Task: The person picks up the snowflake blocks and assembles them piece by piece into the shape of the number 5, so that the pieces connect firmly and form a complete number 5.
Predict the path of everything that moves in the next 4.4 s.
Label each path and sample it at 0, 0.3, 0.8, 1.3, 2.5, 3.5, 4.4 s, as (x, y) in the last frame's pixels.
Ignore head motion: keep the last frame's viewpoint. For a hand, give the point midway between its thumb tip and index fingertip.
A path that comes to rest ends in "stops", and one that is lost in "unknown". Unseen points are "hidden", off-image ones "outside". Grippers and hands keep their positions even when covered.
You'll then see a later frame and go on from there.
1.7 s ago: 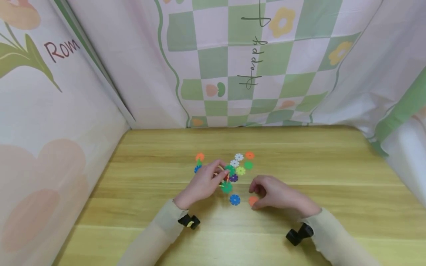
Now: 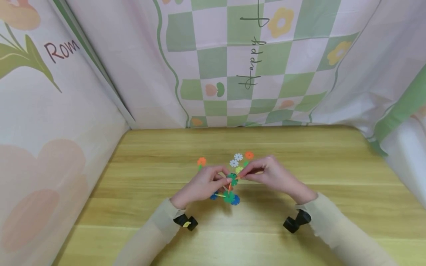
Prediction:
multicolored snowflake block chain: (229, 197) (229, 197) (230, 193) (228, 187) (227, 187) (227, 189) (238, 193)
orange snowflake block: (240, 177) (239, 176) (239, 174) (234, 166) (235, 167) (236, 169) (235, 172)
blue snowflake block: (236, 199) (236, 199) (236, 199) (236, 199) (245, 163) (242, 163) (236, 163)
left hand: (240, 180) (240, 180) (242, 177) (236, 169) (237, 170) (238, 172) (240, 178)
right hand: (251, 177) (250, 177) (250, 174) (245, 188) (256, 161) (251, 162) (249, 160)

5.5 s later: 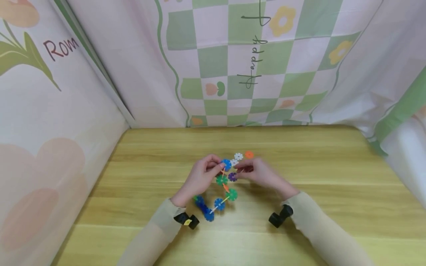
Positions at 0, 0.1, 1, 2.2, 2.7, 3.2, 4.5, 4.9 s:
purple snowflake block: (232, 177) (232, 177) (234, 177) (236, 166) stops
left hand: (232, 164) (233, 165) (233, 166) (238, 169) stops

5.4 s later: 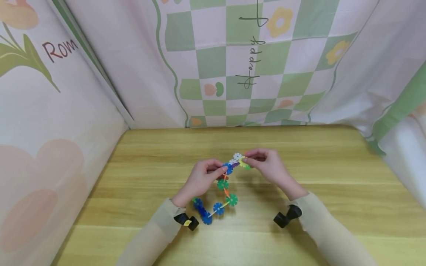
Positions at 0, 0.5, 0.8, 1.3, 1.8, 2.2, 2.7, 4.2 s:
multicolored snowflake block chain: (232, 200) (233, 200) (233, 200) (231, 200) (231, 200) (234, 198) (242, 196) (238, 197)
blue snowflake block: (229, 168) (229, 169) (229, 169) (229, 168) (229, 167) (228, 166) (228, 169) (220, 173)
purple snowflake block: (235, 165) (236, 165) (236, 165) (235, 164) (235, 163) (233, 162) (231, 162) (223, 166)
yellow snowflake block: (243, 162) (243, 160) (243, 161) (242, 161) (241, 160) (239, 157) (236, 155) (228, 159)
left hand: (235, 169) (236, 169) (236, 169) (236, 168) (236, 167) (235, 167) (236, 169) (234, 158)

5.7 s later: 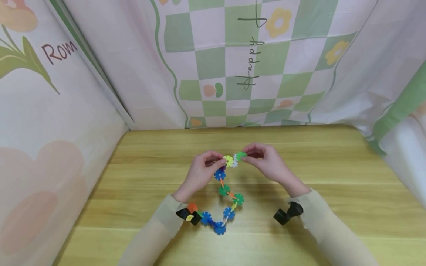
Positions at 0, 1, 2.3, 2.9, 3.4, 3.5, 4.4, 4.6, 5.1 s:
green snowflake block: (240, 156) (236, 162) (233, 160) stops
white snowflake block: (234, 164) (234, 164) (234, 164) (235, 162) (239, 156) stops
right hand: (251, 155) (246, 162) (241, 162) (243, 161) (249, 155) stops

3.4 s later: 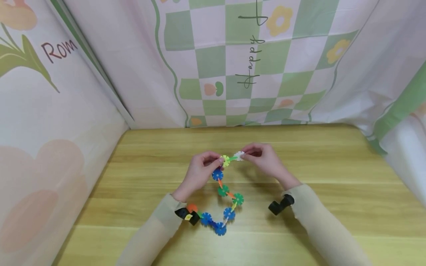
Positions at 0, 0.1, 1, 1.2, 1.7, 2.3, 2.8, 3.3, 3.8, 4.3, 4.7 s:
multicolored snowflake block chain: (238, 199) (239, 199) (238, 199) (238, 200) (238, 201) (237, 201) (250, 196) stops
orange snowflake block: (220, 183) (221, 183) (220, 183) (220, 183) (220, 184) (220, 185) (229, 188) (227, 191) stops
blue snowflake block: (218, 174) (217, 174) (218, 175) (217, 175) (218, 176) (217, 176) (224, 180) (221, 184) stops
yellow snowflake block: (225, 160) (225, 161) (225, 161) (225, 161) (225, 162) (224, 162) (227, 165) (224, 170) (220, 168) stops
green snowflake block: (232, 158) (233, 159) (232, 159) (232, 159) (232, 159) (231, 160) (232, 160) (228, 163) (224, 162) stops
white snowflake block: (239, 155) (240, 156) (240, 156) (240, 156) (239, 156) (238, 157) (237, 154) (232, 156) (228, 154) stops

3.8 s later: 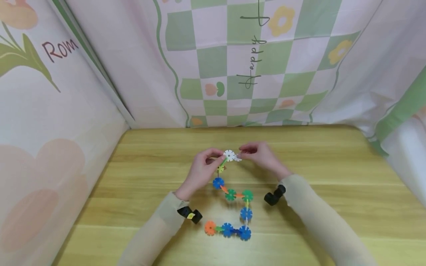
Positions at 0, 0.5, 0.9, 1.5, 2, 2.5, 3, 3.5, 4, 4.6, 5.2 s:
right hand: (248, 153) (246, 158) (247, 158) (249, 154) (250, 154) (248, 155) (248, 157) (246, 157) (253, 151) (257, 153) (257, 155)

